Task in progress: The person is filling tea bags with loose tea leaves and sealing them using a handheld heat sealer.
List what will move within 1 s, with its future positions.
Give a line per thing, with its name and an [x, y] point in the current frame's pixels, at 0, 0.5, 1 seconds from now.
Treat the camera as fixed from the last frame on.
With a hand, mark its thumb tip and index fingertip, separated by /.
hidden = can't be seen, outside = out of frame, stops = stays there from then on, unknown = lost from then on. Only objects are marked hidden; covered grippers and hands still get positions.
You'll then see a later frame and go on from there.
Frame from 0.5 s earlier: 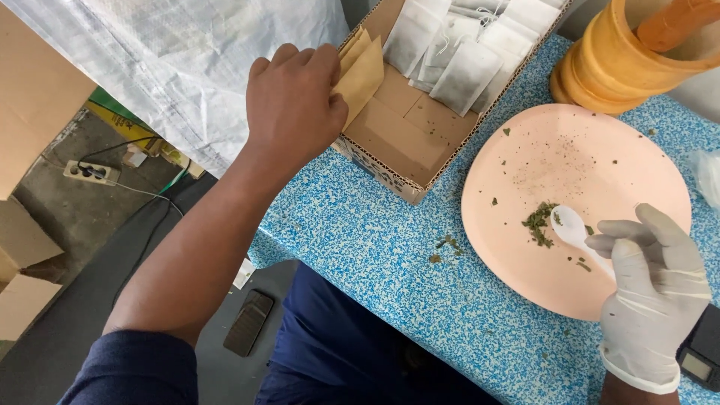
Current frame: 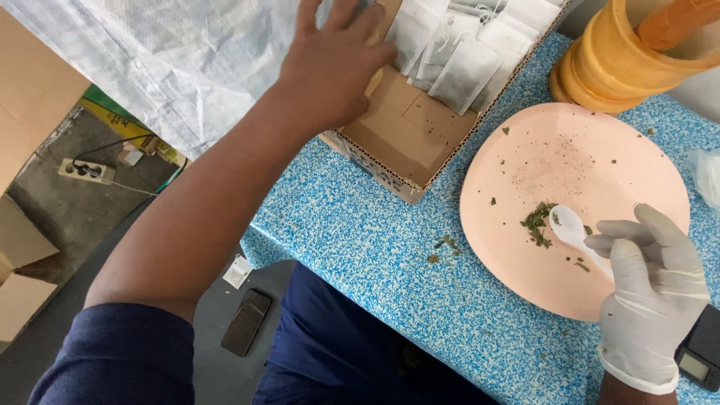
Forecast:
left hand: [361, 99]/[385, 57] [352, 85]/[376, 53] [382, 62]/[392, 32]

